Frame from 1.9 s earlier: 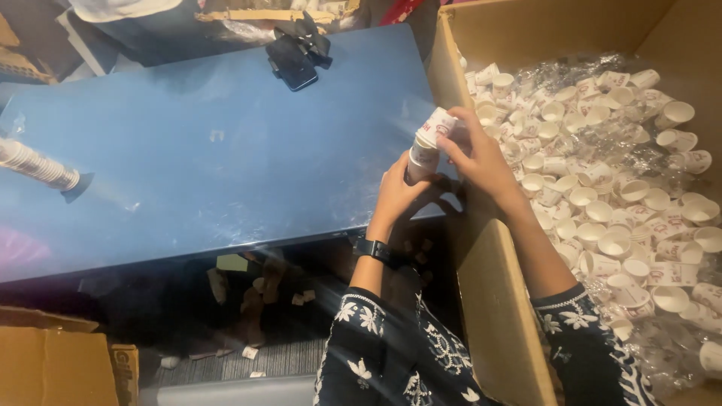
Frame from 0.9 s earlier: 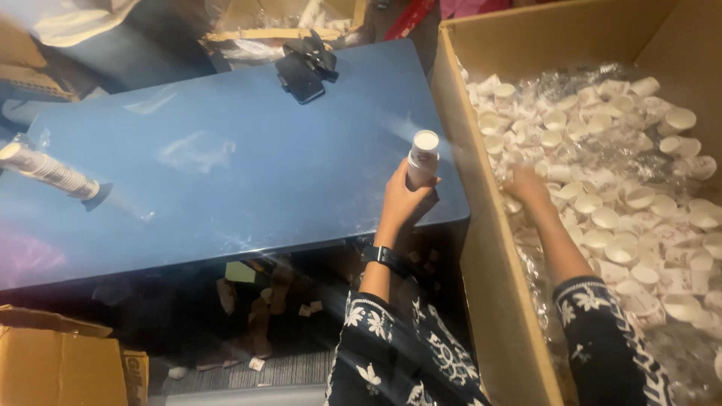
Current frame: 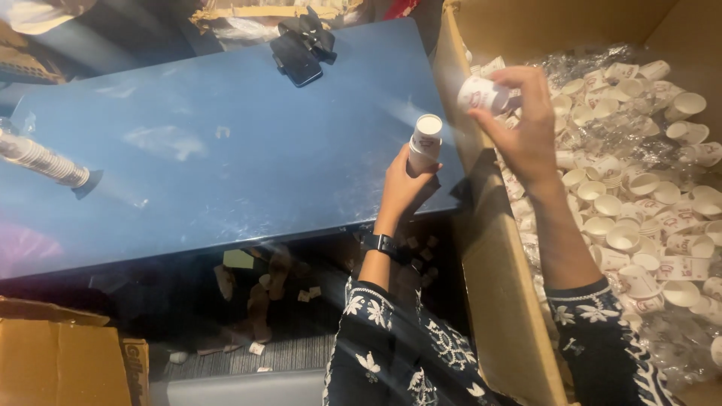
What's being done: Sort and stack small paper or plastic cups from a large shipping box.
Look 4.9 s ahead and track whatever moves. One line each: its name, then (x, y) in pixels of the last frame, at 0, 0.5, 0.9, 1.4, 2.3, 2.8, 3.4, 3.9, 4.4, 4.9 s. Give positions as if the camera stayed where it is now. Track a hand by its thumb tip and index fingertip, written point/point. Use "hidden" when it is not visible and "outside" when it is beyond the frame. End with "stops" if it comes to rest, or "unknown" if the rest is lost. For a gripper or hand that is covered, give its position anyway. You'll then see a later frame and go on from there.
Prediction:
white printed paper cup: (483, 96) (427, 135) (425, 134) (425, 134) (425, 134) hidden hidden hidden hidden hidden
white paper cup: hidden (406, 193) (431, 285) hidden hidden hidden hidden hidden hidden hidden
white printed paper cup: hidden hidden hidden hidden (479, 101) (429, 130) stops
nested white printed paper cups: hidden hidden hidden hidden hidden hidden hidden (538, 82) (517, 115) (534, 112)
right hand: (470, 111)/(497, 79) (432, 157)/(423, 128) (447, 131)/(445, 102) (500, 185)/(508, 170) (468, 110)/(481, 86) (481, 109)/(478, 76) (503, 193)/(507, 184) (538, 85)/(556, 81) (514, 94)/(514, 91) (509, 114)/(563, 83)

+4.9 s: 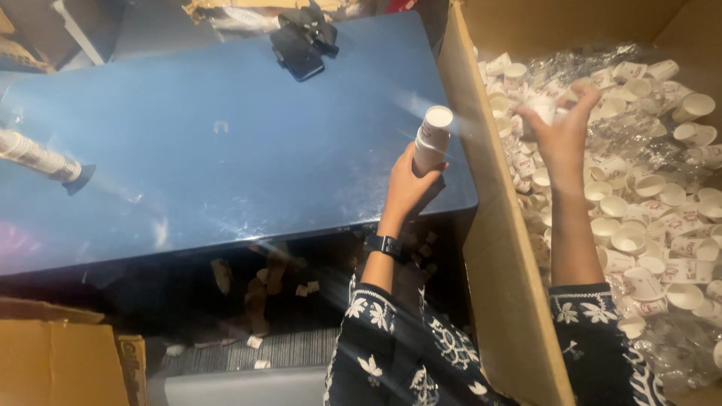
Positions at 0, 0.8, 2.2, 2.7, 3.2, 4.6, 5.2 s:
nested white printed paper cups: (541, 112) (491, 90) (581, 51) (434, 119) (422, 120) stops
clear plastic sleeve: hidden hidden hidden hidden hidden (536, 143) (470, 159)
left hand: (445, 166)/(430, 147) (442, 168)/(426, 146) (442, 170)/(427, 147) (443, 170)/(428, 145) (440, 167)/(422, 146) (378, 204)/(368, 188) (441, 144)/(427, 134)
right hand: (517, 112)/(573, 83) (477, 115)/(488, 92) (588, 51)/(624, 46) (438, 137)/(438, 104) (493, 106)/(489, 95) (550, 134)/(546, 140) (499, 186)/(491, 200)

